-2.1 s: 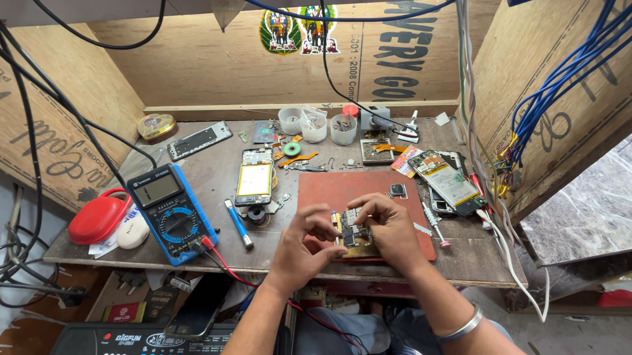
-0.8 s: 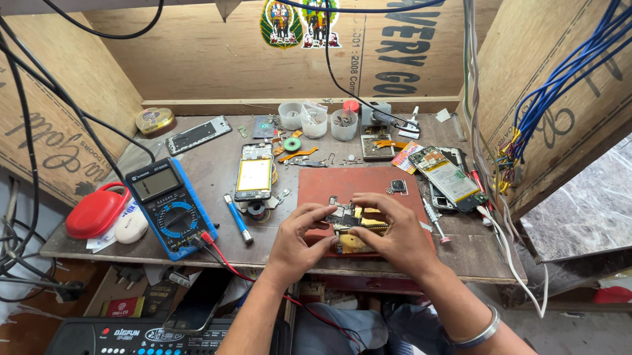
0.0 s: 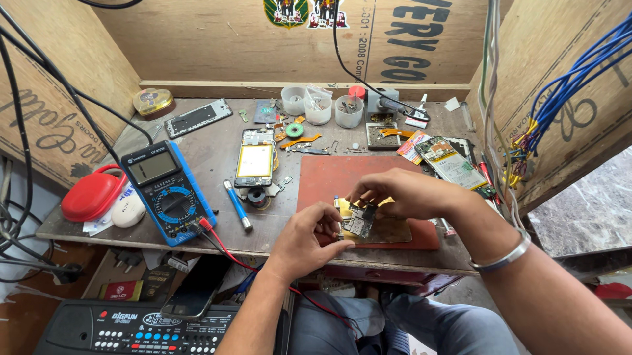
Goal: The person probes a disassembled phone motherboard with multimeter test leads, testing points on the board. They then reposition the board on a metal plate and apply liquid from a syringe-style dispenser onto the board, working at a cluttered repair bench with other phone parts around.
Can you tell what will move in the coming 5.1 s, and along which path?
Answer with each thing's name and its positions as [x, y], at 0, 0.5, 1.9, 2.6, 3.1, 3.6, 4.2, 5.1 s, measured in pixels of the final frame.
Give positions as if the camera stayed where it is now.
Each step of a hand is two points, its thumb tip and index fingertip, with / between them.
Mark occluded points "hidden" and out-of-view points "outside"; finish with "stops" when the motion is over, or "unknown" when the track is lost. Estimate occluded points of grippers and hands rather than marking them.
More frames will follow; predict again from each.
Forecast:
small phone motherboard: [357, 220] [349, 209] [347, 203] [349, 202] [350, 205] [346, 206] [354, 204] [359, 204]
brass-colored metal board holder plate: [376, 226] [376, 226] [376, 226] [376, 226] [376, 226] [376, 226] [372, 212] [375, 211]
left hand: [353, 246]/[338, 221] [345, 230]/[333, 212] [341, 219]/[332, 207] [340, 215]/[333, 206] [336, 195]/[336, 192] [350, 220]/[346, 183] [355, 222]/[346, 185] [360, 221]/[349, 189]
right hand: [382, 216]/[353, 201] [370, 200]/[343, 191] [360, 219]/[351, 191] [367, 220]/[355, 198] [371, 223]/[359, 202] [369, 224]/[356, 200] [373, 214]/[374, 201] [377, 208]/[378, 200]

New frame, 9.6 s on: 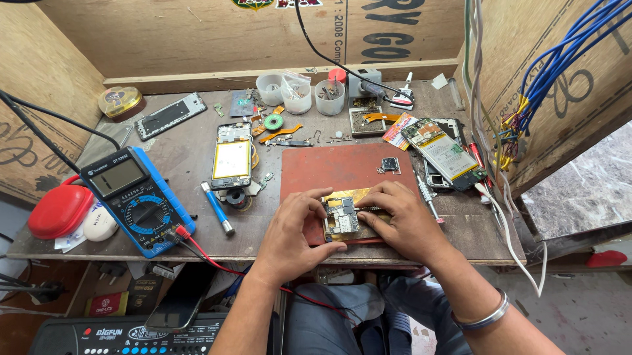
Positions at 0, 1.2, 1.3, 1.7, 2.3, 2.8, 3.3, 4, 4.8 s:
small phone motherboard: [342, 216] [341, 216] [341, 216] [339, 218] [335, 222] [334, 224] stops
brass-colored metal board holder plate: [360, 214] [359, 215] [359, 215] [357, 216] [355, 221] [353, 220] [353, 221] [357, 226] [352, 227]
left hand: [341, 247]/[320, 215] [328, 240]/[322, 228] [328, 240]/[322, 229] [324, 240]/[320, 231] [324, 250]/[313, 219] [325, 259]/[308, 193] [327, 258]/[311, 196] [332, 264]/[316, 202] [325, 265]/[312, 202]
right hand: [363, 217]/[361, 206] [361, 218]/[360, 207] [361, 219]/[360, 208] [360, 219]/[357, 207] [399, 211]/[392, 194] [383, 213]/[382, 206] [381, 211]/[385, 208] [388, 216]/[391, 214] [384, 227]/[382, 208]

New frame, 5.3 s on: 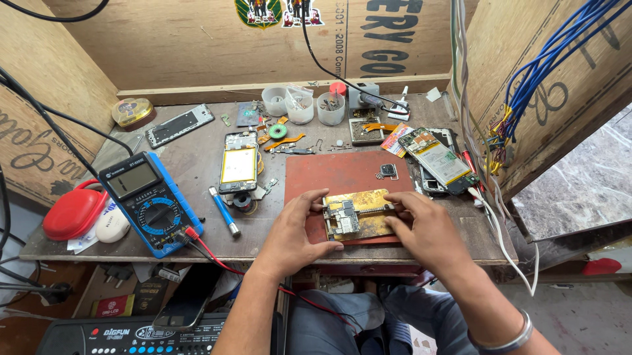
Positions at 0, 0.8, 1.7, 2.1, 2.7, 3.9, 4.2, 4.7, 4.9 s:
small phone motherboard: [343, 218] [343, 224] [347, 231] [342, 269] [342, 322] stops
brass-colored metal board holder plate: [359, 215] [353, 213] [356, 218] [350, 256] [352, 305] stops
left hand: [341, 250]/[325, 190] [339, 249]/[321, 200] [341, 250]/[324, 214] [340, 294]/[323, 256] outside outside [619, 350]/[623, 333] [574, 341]/[577, 326] [567, 338]/[570, 325]
right hand: [388, 218]/[389, 197] [370, 241]/[383, 197] [373, 239]/[386, 196] [374, 286]/[380, 258] outside outside [614, 321]/[621, 318] [604, 311]/[602, 295] [601, 308]/[598, 295]

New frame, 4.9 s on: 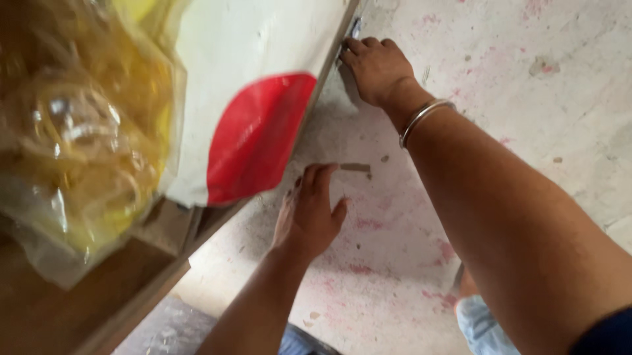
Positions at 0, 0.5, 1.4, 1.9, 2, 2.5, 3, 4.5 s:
plastic syringe dispenser with blue and yellow label: [355, 29] [371, 97] [404, 235] hidden hidden hidden hidden hidden
left hand: [352, 195]/[337, 153] [348, 199]/[338, 169] outside/[344, 302] outside outside unknown
right hand: [336, 59]/[312, 22] [348, 27]/[350, 11] [389, 220]/[395, 196] outside unknown

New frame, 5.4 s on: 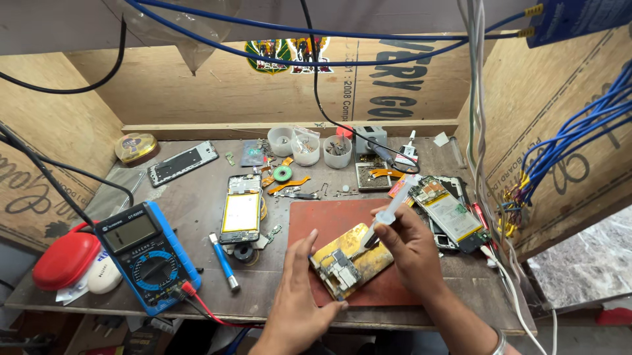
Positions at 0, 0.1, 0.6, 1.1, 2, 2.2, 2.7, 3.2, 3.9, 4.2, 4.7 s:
small phone motherboard: [339, 270] [334, 267] [329, 256] [336, 247] [333, 251] stops
brass-colored metal board holder plate: [352, 260] [349, 258] [347, 251] [355, 246] stops
plastic syringe dispenser with blue and yellow label: [387, 213] [387, 211] [360, 191] [378, 183] [387, 193] [388, 193] [393, 196] [395, 198] [393, 197] stops
left hand: [342, 306]/[312, 232] [338, 300]/[310, 226] [325, 287]/[314, 220] [325, 279]/[331, 210] [347, 184]/[341, 180] [352, 192]/[350, 187] [341, 206]/[336, 201] [346, 228]/[339, 212] [346, 240]/[345, 220] [344, 253]/[342, 223] [354, 222]/[350, 215]
right hand: [378, 228]/[374, 216] [378, 224]/[374, 213] [356, 204]/[355, 181] [375, 193]/[372, 175] [384, 204]/[383, 186] [384, 201]/[386, 184] [387, 206]/[391, 193] [389, 205]/[395, 192] [388, 203]/[393, 188] [388, 205]/[394, 188] [382, 203]/[389, 186]

